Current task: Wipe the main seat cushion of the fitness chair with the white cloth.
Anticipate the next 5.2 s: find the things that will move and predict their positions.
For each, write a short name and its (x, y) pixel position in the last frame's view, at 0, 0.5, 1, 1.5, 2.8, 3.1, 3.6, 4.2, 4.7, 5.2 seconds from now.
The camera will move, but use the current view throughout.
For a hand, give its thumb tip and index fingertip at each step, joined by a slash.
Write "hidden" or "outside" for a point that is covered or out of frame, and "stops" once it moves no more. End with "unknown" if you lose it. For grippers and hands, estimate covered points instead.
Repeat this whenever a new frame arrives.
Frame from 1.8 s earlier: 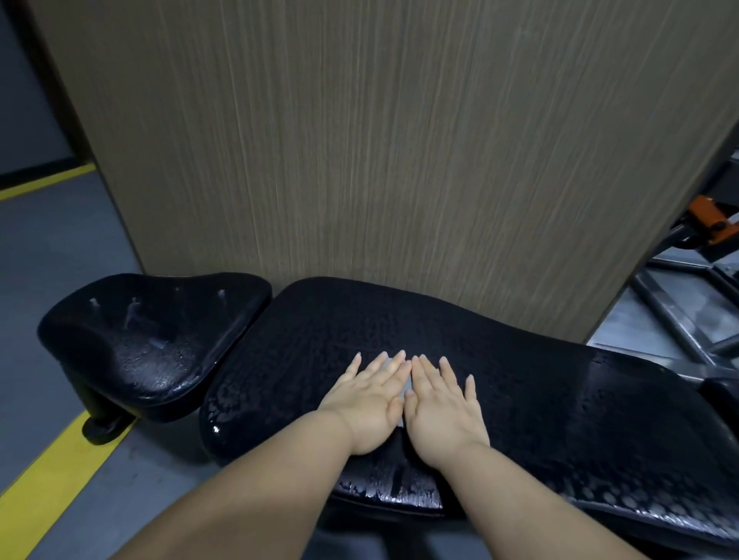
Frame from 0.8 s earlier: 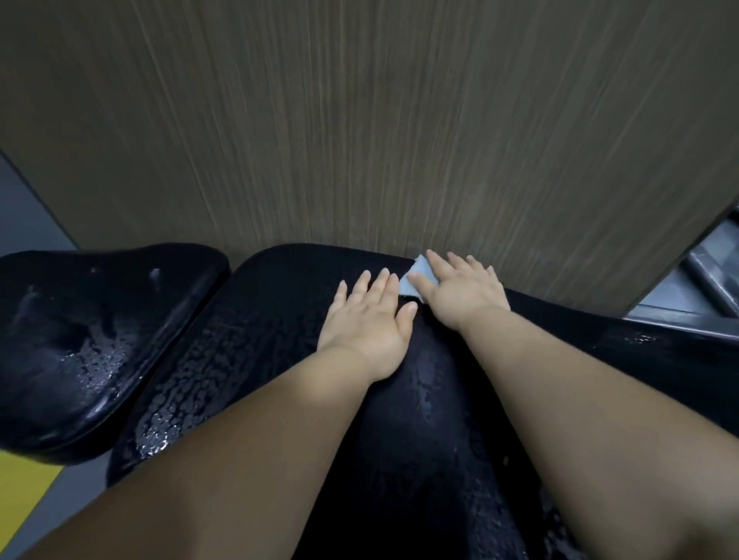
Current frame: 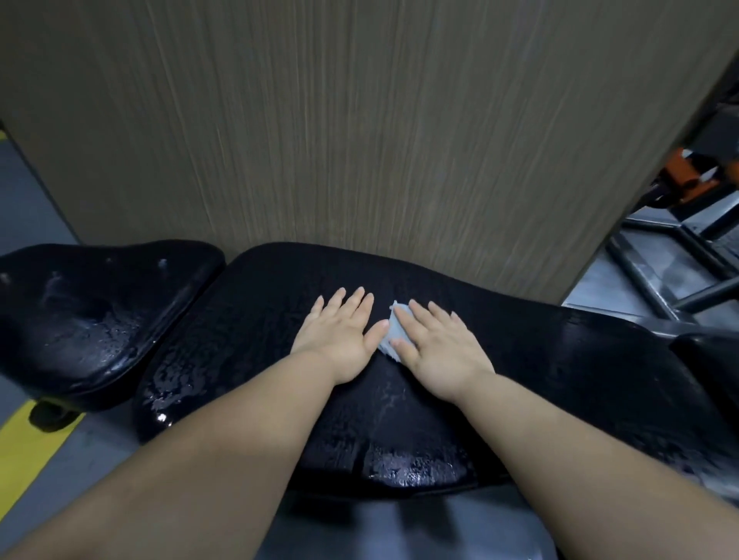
white cloth: (397, 331) (411, 469) (440, 350) (452, 285) (509, 377) (506, 328) (507, 299) (569, 406) (566, 371) (557, 315)
left hand: (382, 320)/(369, 290) (389, 358)/(367, 317) (420, 338)/(408, 306) (432, 335)/(419, 300) (431, 340)/(419, 304) (433, 340)/(419, 302) (433, 338)/(419, 300) (436, 339)/(420, 303) (443, 340)/(428, 303) (512, 366)/(495, 321)
right hand: (396, 335)/(398, 302) (419, 483)/(416, 440) (440, 351)/(448, 314) (437, 284)/(464, 266) (498, 384)/(508, 342) (496, 334)/(511, 303) (500, 296)/(515, 284) (563, 419)/(571, 374) (558, 378)/(570, 342) (551, 313)/(565, 296)

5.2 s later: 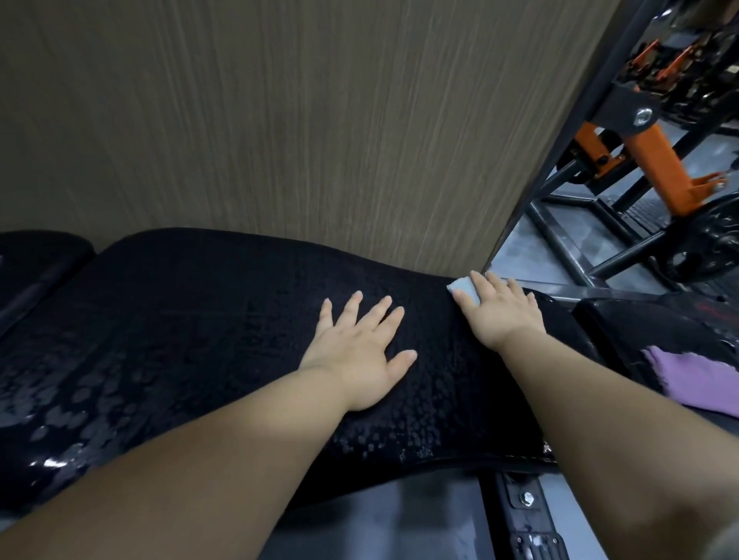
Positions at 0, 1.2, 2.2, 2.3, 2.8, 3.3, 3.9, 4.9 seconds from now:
white cloth: (465, 290) (534, 354) (533, 310) (544, 324) (587, 417) (551, 365) (459, 369) (274, 370)
left hand: (413, 347)/(399, 302) (414, 346)/(401, 300) (412, 345)/(400, 300) (413, 344)/(401, 299) (412, 346)/(400, 300) (414, 345)/(402, 299) (409, 348)/(394, 303) (174, 412)/(170, 350)
right hand: (458, 288)/(474, 271) (527, 360)/(541, 324) (525, 310)/(543, 291) (537, 330)/(555, 305) (577, 429)/(604, 393) (542, 371)/(564, 340) (446, 378)/(466, 336) (253, 386)/(283, 332)

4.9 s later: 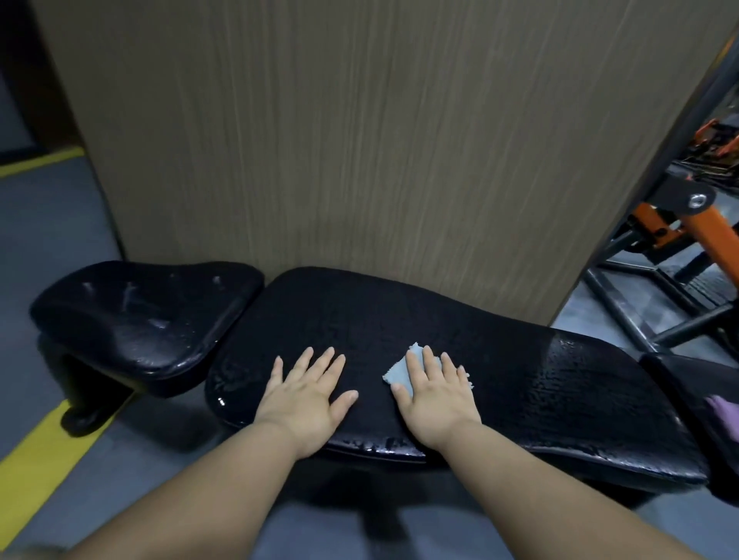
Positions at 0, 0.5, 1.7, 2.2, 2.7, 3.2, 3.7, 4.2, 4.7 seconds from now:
white cloth: (408, 371) (313, 361) (203, 322) (197, 331) (206, 338) (225, 303) (249, 277) (253, 274) (200, 317)
left hand: (353, 386)/(342, 348) (275, 392)/(267, 354) (170, 342)/(169, 310) (196, 339)/(223, 306) (196, 340)/(206, 337) (224, 307)/(231, 282) (246, 278)/(250, 261) (250, 270)/(253, 256) (190, 324)/(212, 293)
right hand: (397, 379)/(411, 346) (301, 372)/(319, 336) (194, 329)/(205, 302) (237, 318)/(244, 298) (241, 312)/(241, 292) (250, 300)/(256, 280) stops

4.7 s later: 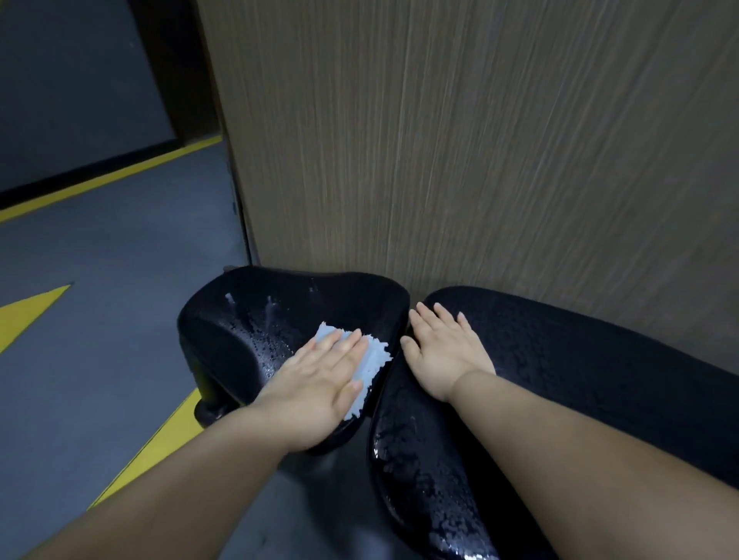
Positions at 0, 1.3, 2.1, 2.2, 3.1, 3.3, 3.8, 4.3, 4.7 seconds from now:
white cloth: (361, 363) (357, 308) (360, 288) (353, 296) (299, 354) (312, 321) (333, 279) (313, 301) (262, 352)
left hand: (356, 378)/(368, 326) (361, 316)/(358, 287) (360, 291)/(359, 269) (353, 303)/(353, 277) (300, 369)/(305, 325) (311, 333)/(315, 299) (328, 276)/(326, 260) (309, 308)/(312, 279) (257, 377)/(272, 327)
right hand: (407, 334)/(412, 305) (384, 326)/(396, 298) (380, 315)/(386, 288) (380, 316)/(382, 289) (342, 335)/(343, 299) (339, 330)/(336, 297) (334, 327)/(335, 290) stops

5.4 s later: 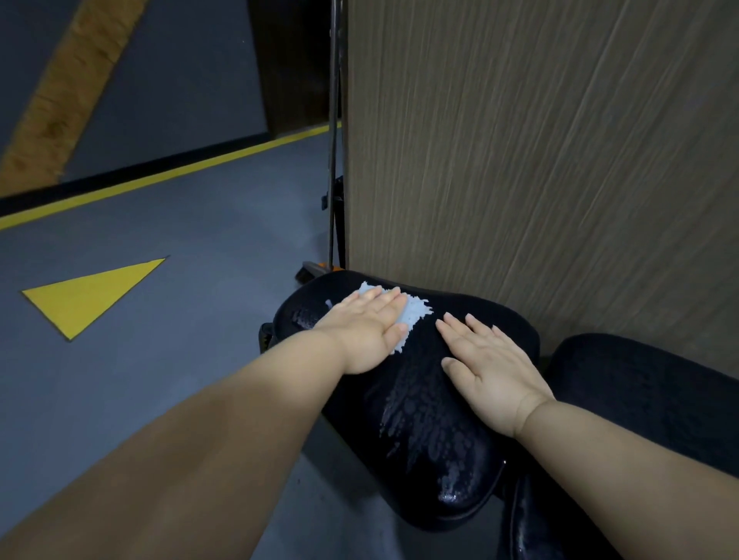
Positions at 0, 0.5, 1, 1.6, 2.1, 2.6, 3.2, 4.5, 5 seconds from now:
white cloth: (404, 313) (416, 292) (358, 352) (361, 315) (380, 283) (353, 307) (343, 303) (341, 359) (450, 416)
left hand: (402, 321)/(403, 290) (411, 287)/(407, 265) (361, 379)/(363, 323) (356, 327)/(360, 293) (375, 275)/(372, 256) (351, 316)/(351, 283) (337, 310)/(338, 282) (344, 386)/(345, 332) (449, 465)/(454, 413)
right hand: (444, 350)/(435, 310) (453, 352)/(436, 307) (444, 346)/(437, 306) (436, 345)/(436, 307) (438, 346)/(432, 302) (434, 339)/(434, 301) (435, 342)/(434, 302) (436, 339)/(434, 302) (476, 384)/(471, 383)

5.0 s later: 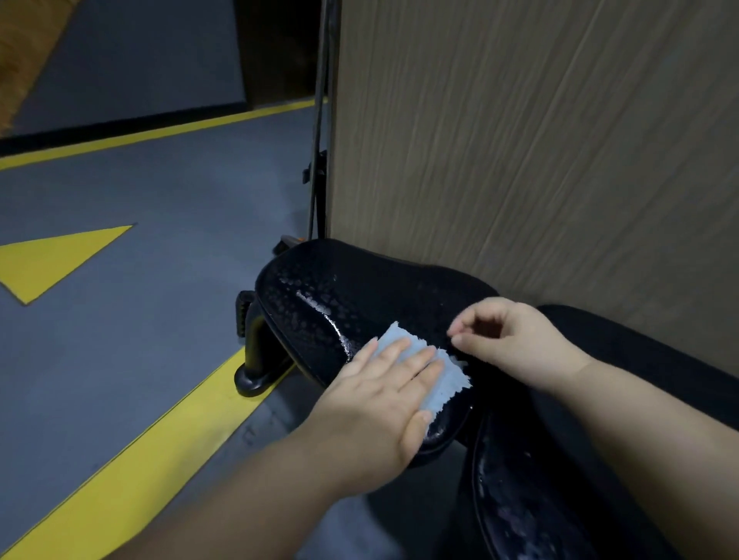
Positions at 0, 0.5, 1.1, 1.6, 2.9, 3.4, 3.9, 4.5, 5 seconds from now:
white cloth: (426, 369) (460, 397) (455, 384) (445, 366) (460, 314) (464, 312) (478, 280) (470, 295) (474, 281)
left hand: (423, 410)/(429, 368) (454, 445)/(458, 368) (455, 448)/(475, 405) (400, 322)/(405, 292) (401, 318)/(408, 283) stops
right hand: (450, 341)/(447, 339) (479, 416)/(475, 383) (491, 383)/(492, 385) (406, 360)/(440, 319) (441, 319)/(479, 300) (438, 310)/(475, 291) (460, 280)/(493, 281) (443, 290)/(478, 278) (469, 281)/(483, 282)

